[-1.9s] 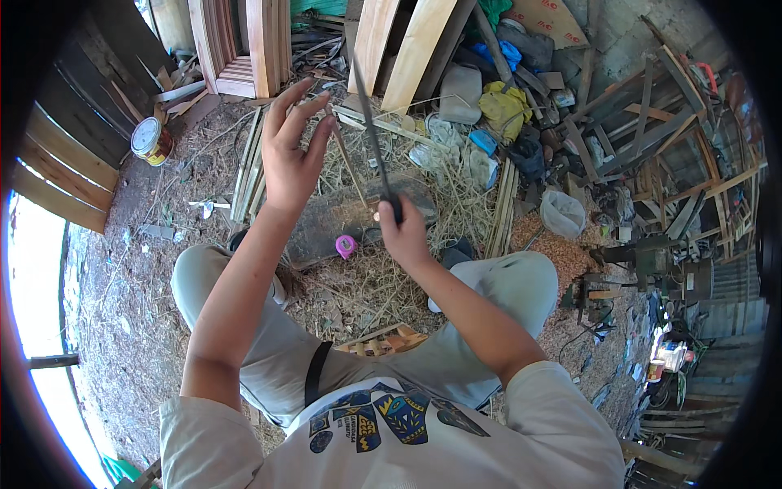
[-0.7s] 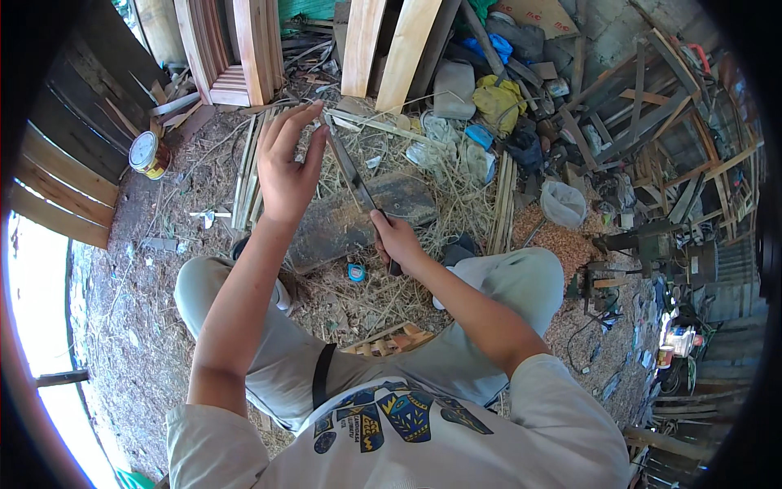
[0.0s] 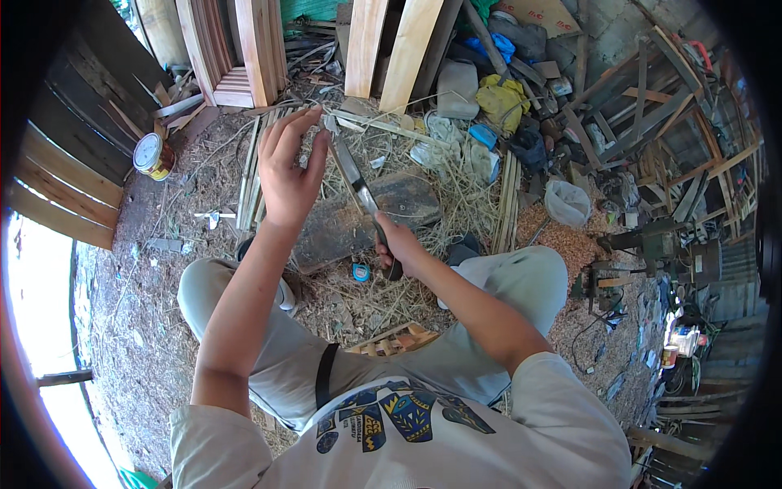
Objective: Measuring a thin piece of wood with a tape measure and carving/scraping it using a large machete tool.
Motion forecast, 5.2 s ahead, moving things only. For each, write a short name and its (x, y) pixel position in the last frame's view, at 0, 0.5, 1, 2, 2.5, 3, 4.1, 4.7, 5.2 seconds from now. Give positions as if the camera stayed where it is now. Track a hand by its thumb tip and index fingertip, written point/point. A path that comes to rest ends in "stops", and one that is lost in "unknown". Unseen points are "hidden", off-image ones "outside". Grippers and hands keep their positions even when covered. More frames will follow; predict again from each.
machete with black handle: (363, 196) (356, 199) (360, 170) (387, 204) (397, 203) (396, 202) (378, 189) (372, 215) (373, 217)
thin wooden strip: (343, 169) (337, 169) (326, 170) (357, 161) (379, 161) (378, 161) (367, 168) (315, 183) (325, 186)
left hand: (322, 135)/(318, 113) (314, 134)/(312, 112) (300, 135)/(298, 116) (317, 138)/(309, 116) (354, 146)/(350, 120) (356, 134)/(353, 104) (350, 138)/(348, 116) (265, 125)/(282, 133) (276, 146)/(290, 143)
right hand: (376, 216)/(380, 243) (366, 226)/(379, 244) (372, 201)/(375, 227) (387, 220)/(396, 245) (398, 214)/(401, 240) (404, 215)/(401, 234) (392, 220)/(392, 234) (383, 231)/(390, 254) (384, 231)/(389, 256)

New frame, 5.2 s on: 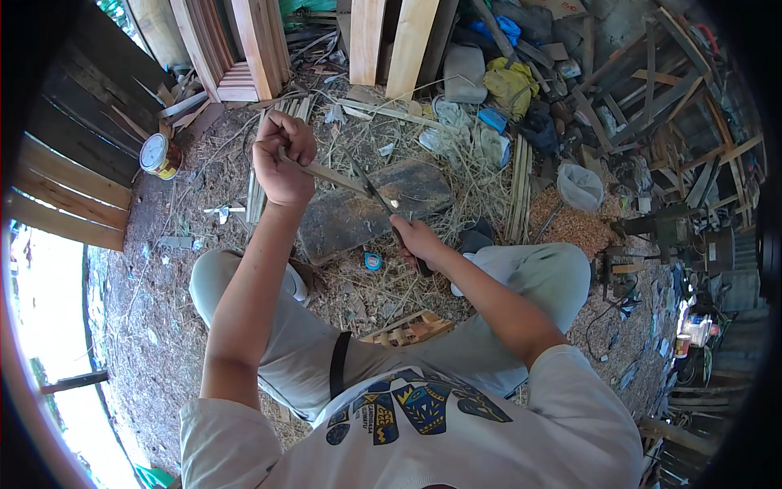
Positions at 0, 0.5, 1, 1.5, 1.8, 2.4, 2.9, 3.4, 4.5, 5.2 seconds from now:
machete with black handle: (381, 204) (358, 198) (365, 207) (385, 207) (344, 198) (356, 195) (385, 214) (360, 200) (374, 204) (376, 192)
thin wooden strip: (328, 175) (349, 184) (352, 190) (357, 190) (362, 194) (356, 192) (360, 193) (342, 185) (338, 183) (327, 171)
left hand: (276, 137)/(290, 134) (289, 149)/(305, 148) (291, 160)/(302, 157) (293, 160)/(303, 159) (301, 169)/(311, 166) (303, 166)/(312, 166) (305, 168)/(313, 168) (273, 152)/(281, 145) (292, 134)/(295, 160) (287, 111)/(303, 138)
right hand: (392, 218)/(399, 243) (377, 225)/(384, 245) (373, 222)/(384, 253) (387, 219)/(390, 252) (374, 230)/(385, 250) (376, 232)/(389, 257) (389, 231)/(399, 263) (376, 236)/(381, 257) (374, 242)/(379, 244) (380, 239)/(391, 245)

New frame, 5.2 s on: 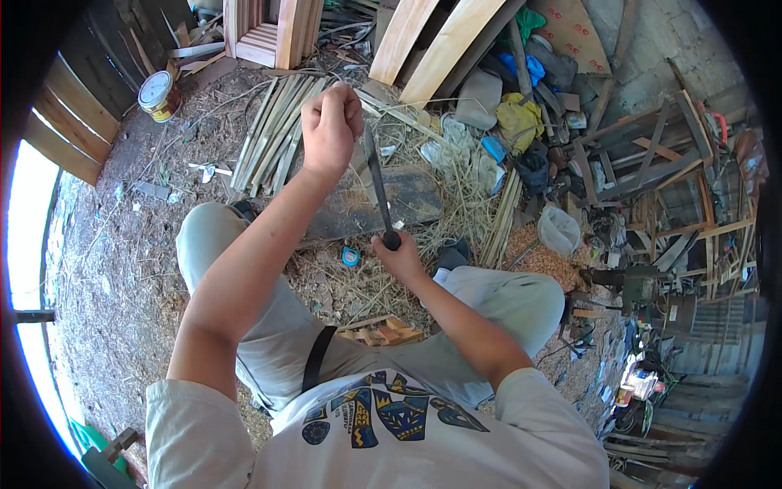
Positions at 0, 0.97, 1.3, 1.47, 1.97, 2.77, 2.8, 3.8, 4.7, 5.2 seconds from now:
machete with black handle: (379, 189) (341, 194) (345, 190) (330, 191) (362, 224) (353, 215) (344, 213) (387, 229) (349, 152) (364, 188)
thin wooden strip: (359, 156) (385, 207) (386, 210) (383, 209) (383, 214) (365, 196) (362, 194) (350, 161) (341, 165) (333, 170)
left hand: (338, 83)/(344, 115) (331, 194)/(325, 216) (331, 197)/(323, 218) (328, 194)/(323, 218) (330, 209)/(321, 232) (296, 174)/(294, 203) (294, 174)/(292, 202) (317, 107)/(320, 126) (309, 124)/(320, 139) (278, 115)/(291, 129)
right hand: (372, 237)/(380, 245) (352, 256)/(359, 266) (352, 257)/(354, 267) (350, 259)/(353, 267) (363, 258)/(366, 266) (368, 264)/(374, 268) (368, 263)/(373, 269) (387, 242)/(393, 247) (360, 207)/(355, 222) (366, 220)/(366, 240)

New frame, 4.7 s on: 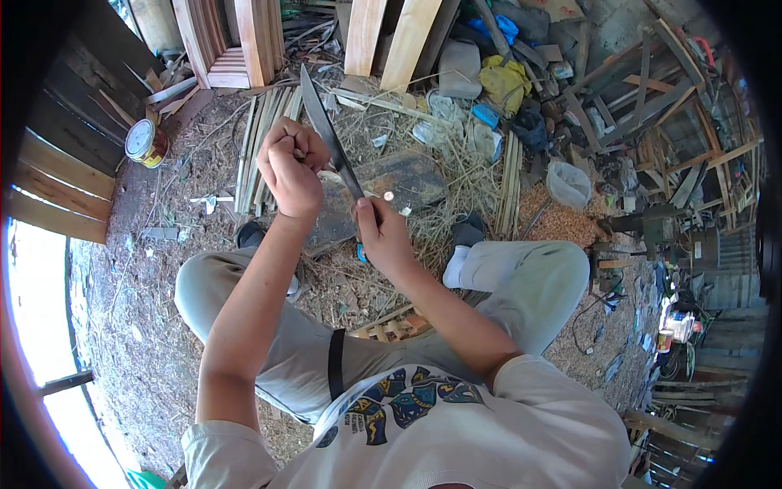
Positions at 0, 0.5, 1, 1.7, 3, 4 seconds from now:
machete with black handle: (337, 153) (363, 184) (379, 200) (386, 203) (368, 190) (328, 195)
thin wooden strip: (328, 169) (322, 175) (340, 184) (347, 184) (348, 172) (346, 190)
left hand: (286, 136)/(301, 149) (256, 135)/(271, 145) (287, 143)/(300, 157) (294, 151)/(306, 161) (298, 141)/(311, 152) (275, 168)/(283, 180)
right hand: (360, 204)/(359, 219) (371, 215)/(376, 234) (388, 226)/(394, 240) (386, 225)/(388, 238) (365, 230)/(373, 236) (346, 236)/(355, 235)

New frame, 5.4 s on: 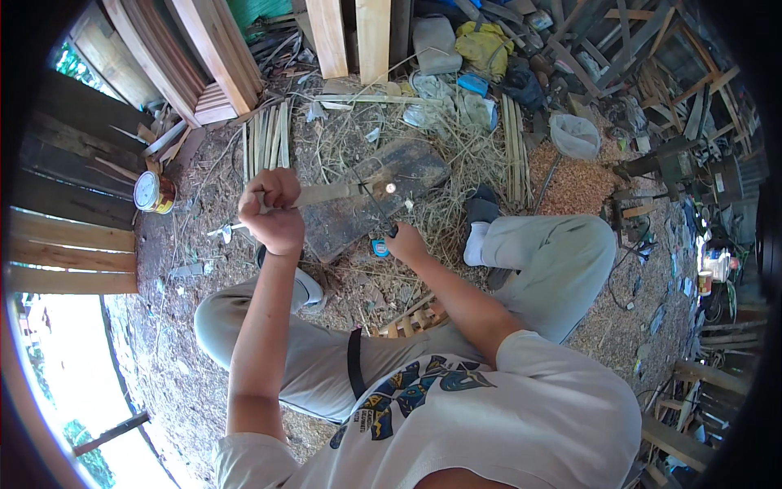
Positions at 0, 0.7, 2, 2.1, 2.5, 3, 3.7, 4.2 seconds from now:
machete with black handle: (375, 205) (371, 203) (349, 198) (344, 206) (351, 206) (315, 217) (371, 224) (342, 229)
thin wooden strip: (320, 194) (306, 193) (296, 165) (305, 168) (321, 184) (335, 205) (350, 203) (347, 203)
left hand: (250, 195)/(266, 203) (242, 189)/(260, 200) (223, 153)/(232, 156) (227, 153)/(235, 155) (224, 161)/(233, 165) (252, 199)/(249, 193) (265, 205)/(263, 200) (262, 202)/(264, 196)
right hand: (385, 236)/(393, 233) (379, 235)/(390, 236) (361, 249)/(372, 249) (362, 253)/(372, 250) (364, 252)/(376, 260) (349, 268)/(361, 262) (369, 272)/(375, 271) (355, 281)/(360, 280)

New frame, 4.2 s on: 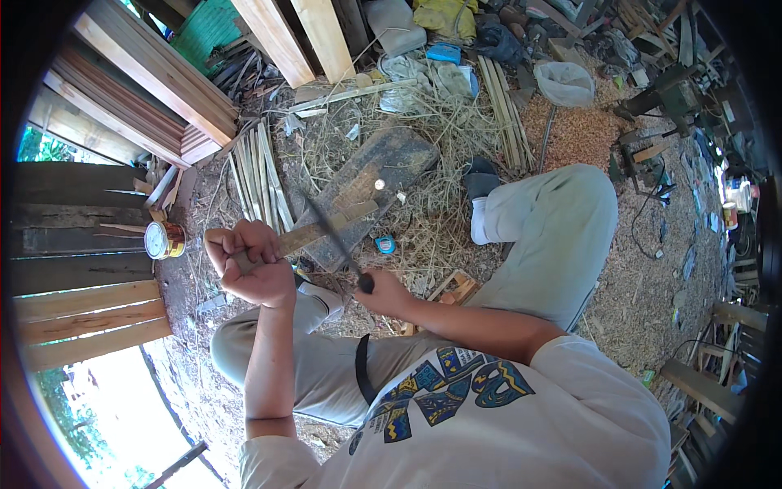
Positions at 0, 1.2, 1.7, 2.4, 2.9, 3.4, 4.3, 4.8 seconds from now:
machete with black handle: (336, 241) (382, 236) (351, 211) (349, 209) (339, 224) (333, 229) (324, 231) (311, 236)
thin wooden strip: (310, 232) (303, 224) (277, 220) (269, 230) (258, 261) (262, 277) (265, 278) (275, 275)
left hand: (225, 255)/(231, 245) (212, 225)/(220, 219) (196, 209)/(226, 217) (198, 185)/(222, 204) (196, 260)/(225, 264) (206, 305)/(235, 301) (207, 312)/(241, 305) (216, 316)/(249, 308)
right hand: (358, 290)/(365, 287) (367, 272)/(377, 281) (361, 249)/(370, 247) (366, 237)/(371, 248) (359, 239)/(372, 261) (353, 247)/(374, 266) (353, 252)/(372, 268) (345, 257)/(368, 274)

